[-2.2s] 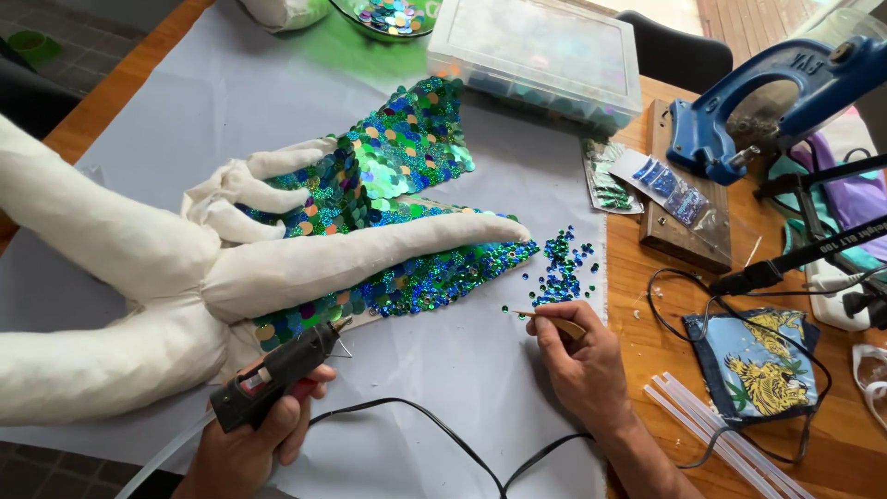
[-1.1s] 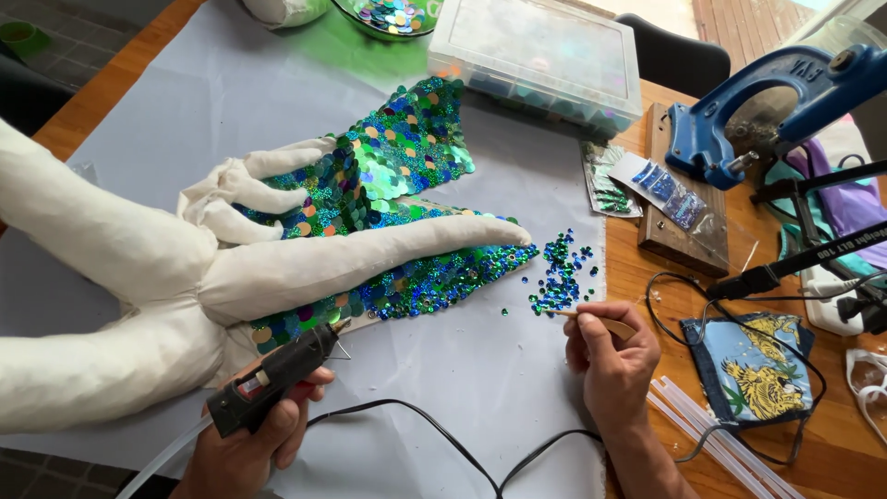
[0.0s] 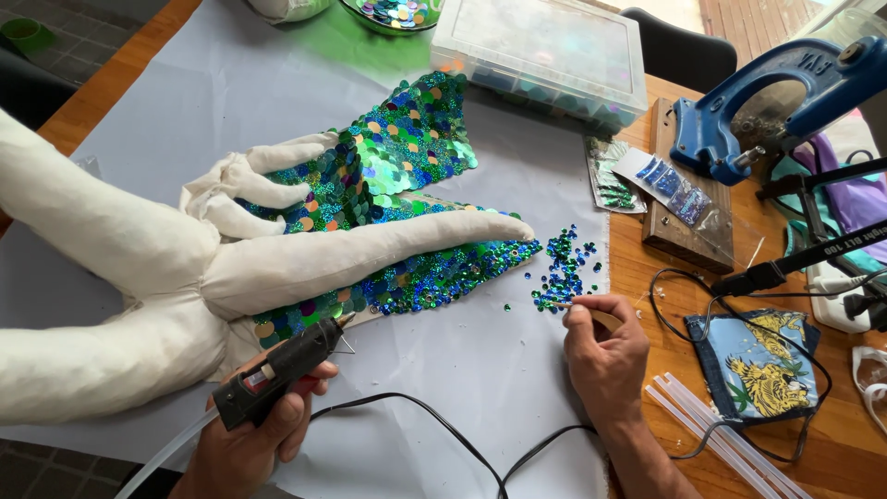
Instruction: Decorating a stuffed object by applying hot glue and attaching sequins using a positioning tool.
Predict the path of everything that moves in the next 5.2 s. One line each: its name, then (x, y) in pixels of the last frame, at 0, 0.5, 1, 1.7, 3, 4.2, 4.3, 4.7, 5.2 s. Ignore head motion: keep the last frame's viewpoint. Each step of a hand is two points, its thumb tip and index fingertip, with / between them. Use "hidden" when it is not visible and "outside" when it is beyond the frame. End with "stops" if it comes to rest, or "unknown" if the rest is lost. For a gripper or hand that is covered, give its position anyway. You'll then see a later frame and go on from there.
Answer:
black hot glue gun: (279, 373) (292, 360) (298, 349) (297, 347) (293, 350) (322, 334) (325, 332) (330, 330) (307, 327)
gold tweezers: (593, 313) (484, 324) (413, 310) (403, 313) (565, 322) (564, 318) (564, 318) (564, 316) (546, 331)
small green sequin: (507, 306) (507, 306) (507, 306) (507, 306) (507, 306) (513, 304) (512, 304) (514, 303) (490, 315)
left hand: (294, 395)/(329, 366) (312, 380)/(334, 361) (307, 365)/(340, 353) (306, 363)/(339, 355) (302, 366)/(335, 364) (336, 342)/(322, 339) (340, 341)/(329, 338) (350, 339)/(329, 351) (319, 345)/(323, 353)
right hand: (574, 309)/(572, 306) (468, 326)/(466, 321) (395, 313)/(391, 308) (391, 315)/(384, 311) (554, 317)/(550, 315) (549, 315)/(543, 314) (548, 315)/(543, 314) (549, 315)/(546, 313) (526, 333)/(524, 325)

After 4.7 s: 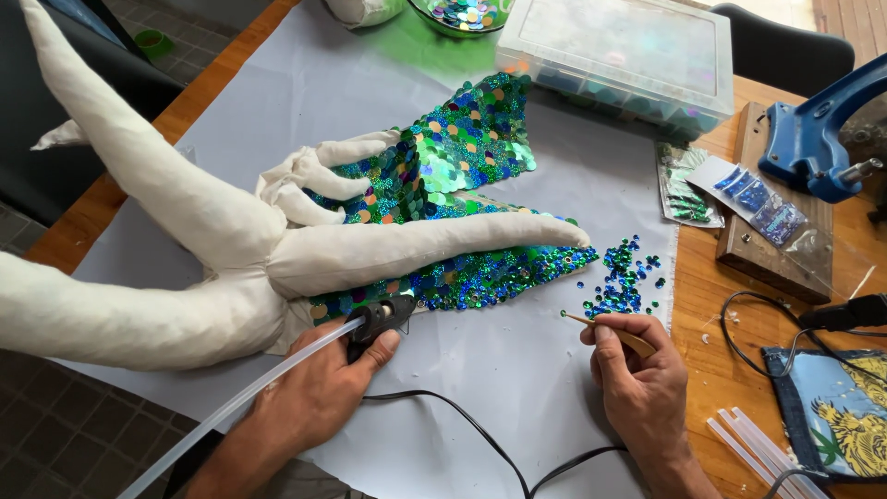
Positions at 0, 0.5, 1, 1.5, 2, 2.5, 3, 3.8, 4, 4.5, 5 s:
black hot glue gun: (378, 320) (357, 316) (319, 345) (324, 342) (323, 344) (331, 345) (333, 343) (358, 341) (341, 343) stops
gold tweezers: (618, 333) (596, 346) (446, 314) (443, 313) (474, 316) (651, 337) (618, 305) (544, 317) (641, 312) stops
small green sequin: (564, 313) (536, 323) (389, 313) (392, 307) hidden hidden hidden hidden hidden hidden hidden
left hand: (395, 331)/(375, 341) (366, 333)/(370, 342) (322, 362)/(364, 353) (322, 366)/(361, 343) (325, 362)/(365, 350) (339, 368)/(372, 356) (340, 362)/(376, 353) (368, 354)/(378, 364) (351, 360)/(374, 362) stops
right hand: (601, 329)/(598, 327) (574, 345)/(572, 337) (434, 316)/(430, 311) (432, 316)/(430, 310) (462, 317)/(458, 310) (628, 329)/(628, 327) (600, 304)/(602, 295) (534, 312)/(530, 312) (615, 304)/(616, 305) (616, 311)/(616, 307) (620, 315)/(621, 307)

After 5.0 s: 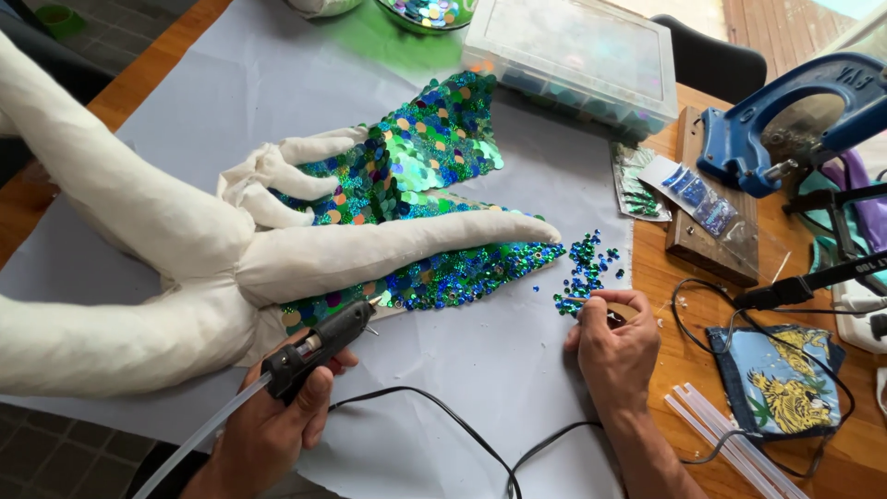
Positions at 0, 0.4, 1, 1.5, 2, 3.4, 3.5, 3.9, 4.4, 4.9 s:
black hot glue gun: (317, 349) (318, 350) (319, 349) (338, 339) (347, 332) (328, 342) stops
gold tweezers: (607, 308) (607, 309) (621, 306) (527, 312) (503, 309) (440, 315) (435, 316) (429, 315) (446, 313) (614, 316)
left hand: (329, 367)/(354, 365) (329, 366)/(353, 365) (331, 366)/(355, 364) (351, 351)/(343, 371) (362, 341)/(352, 342) (340, 359)/(360, 361) stops
right hand: (591, 306)/(591, 298) (591, 304)/(591, 300) (596, 298)/(603, 294) (514, 309)/(513, 308) (483, 304)/(481, 306) (427, 319)/(424, 315) (422, 321)/(418, 317) (418, 321)/(414, 316) (432, 318)/(428, 313) (593, 308)/(594, 306)

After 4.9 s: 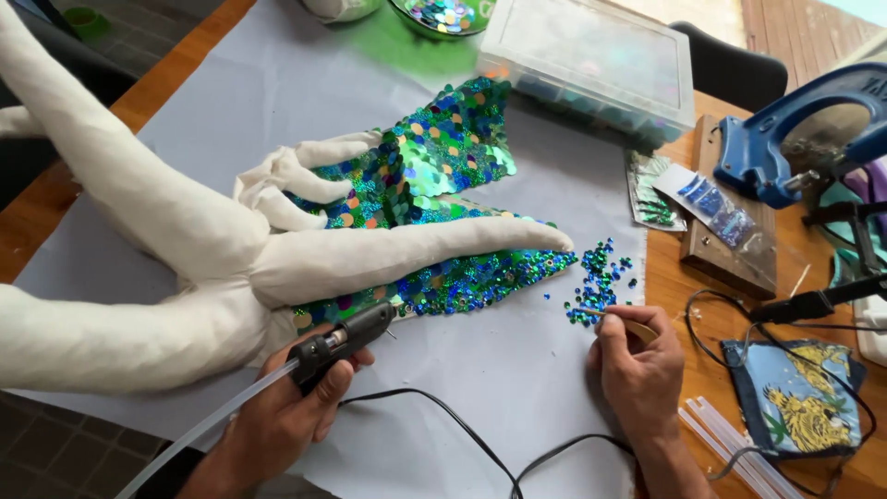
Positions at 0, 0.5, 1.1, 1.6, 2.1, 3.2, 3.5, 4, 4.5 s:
black hot glue gun: (341, 342) (338, 342) (338, 340) (341, 341) (350, 337) (379, 325) (372, 328) (316, 350) (307, 351)
gold tweezers: (626, 323) (590, 309) (596, 307) (584, 311) (607, 314) (605, 315) (607, 316) (465, 317) (450, 321)
left hand: (352, 361)/(371, 363) (347, 360)/(367, 359) (347, 360)/(367, 358) (353, 358)/(373, 361) (363, 355)/(363, 368) (394, 337)/(363, 357) (387, 338)/(358, 342) (318, 375)/(358, 362) (309, 377)/(352, 360)
right hand: (605, 314)/(607, 312) (573, 309)/(570, 300) (579, 305)/(577, 300) (570, 309)/(570, 301) (591, 307)/(589, 306) (587, 309)/(584, 307) (587, 310)/(585, 311) (450, 321)/(448, 317) (437, 323)/(434, 320)

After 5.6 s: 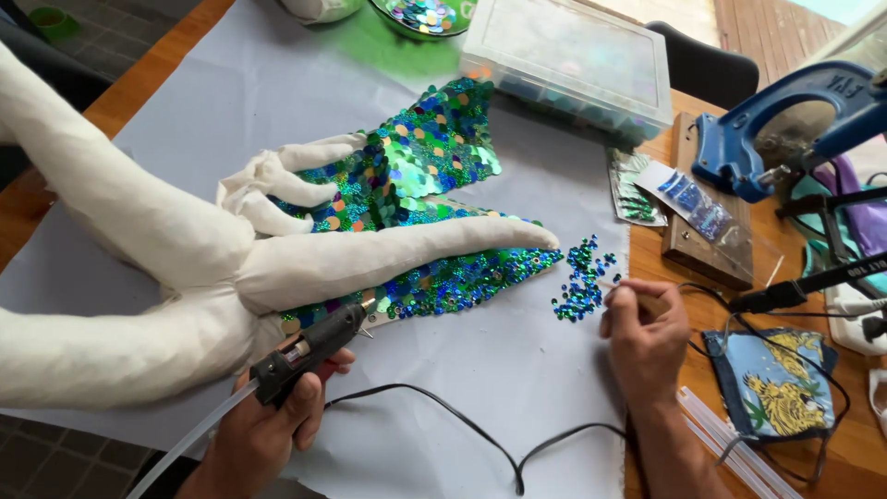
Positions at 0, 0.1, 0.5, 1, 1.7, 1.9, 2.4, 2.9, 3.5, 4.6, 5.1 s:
black hot glue gun: (308, 351) (309, 350) (310, 347) (310, 349) (321, 346) (321, 346) (338, 350) (335, 342) (347, 336) (363, 332) (368, 333)
gold tweezers: (638, 292) (646, 287) (627, 268) (613, 267) (622, 282) (578, 305) (490, 321) (468, 329) (469, 328) (455, 331) (457, 332)
small green sequin: hidden hidden hidden hidden hidden hidden (440, 322) (420, 332) (404, 332) stops
left hand: (314, 371)/(350, 354) (315, 369)/(352, 352) (315, 368)/(357, 351) (316, 367)/(355, 350) (327, 370)/(351, 348) (326, 369)/(350, 351) (345, 366)/(351, 353) (338, 365)/(324, 365) (357, 349)/(345, 351) (375, 344)/(359, 356) (382, 345)/(358, 362)
right hand: (618, 290)/(617, 289) (629, 280)/(631, 279) (609, 262)/(609, 258) (596, 265)/(597, 258) (604, 273)/(604, 273) (556, 295)/(555, 296) (470, 323)/(467, 324) (449, 330)/(447, 333) (452, 330)/(449, 331) (440, 335)/(436, 330) (439, 336)/(435, 331)

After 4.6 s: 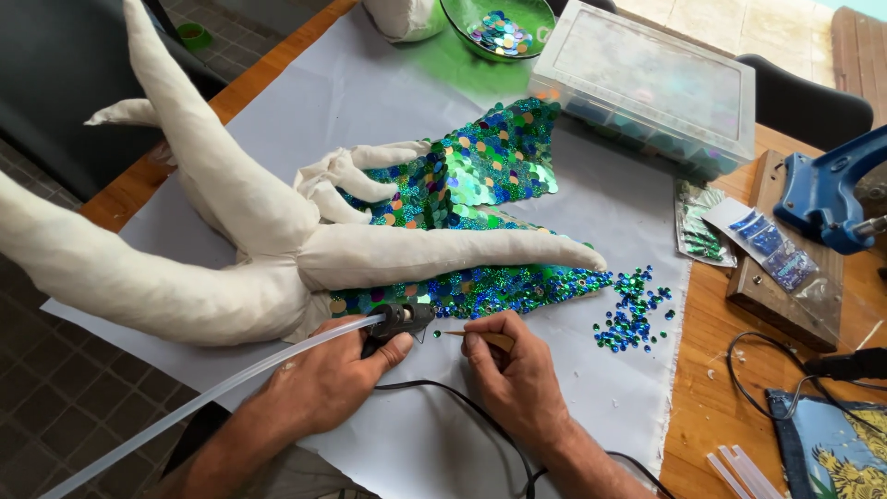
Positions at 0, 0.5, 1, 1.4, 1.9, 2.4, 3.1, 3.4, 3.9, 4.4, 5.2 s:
black hot glue gun: (399, 322) (403, 323) (405, 322) (380, 320) (351, 334) (338, 332) stops
left hand: (407, 334)/(393, 345) (414, 336)/(391, 350) (415, 333)/(392, 348) (390, 338)/(380, 341) (346, 360)/(377, 337) (329, 359)/(372, 351) (327, 357)/(374, 354) (330, 355)/(375, 351) (329, 357)/(374, 350) (329, 354)/(374, 352) (333, 357)/(363, 326)
right hand: (470, 337)/(467, 332) (470, 338)/(467, 333) (474, 336)/(470, 331) (474, 337)/(470, 335) (461, 337)/(461, 337) (464, 334)/(461, 332) (463, 327)/(459, 329) (458, 332)/(456, 330) (459, 330)/(457, 329) (463, 322)/(455, 318) (462, 323)/(455, 319)

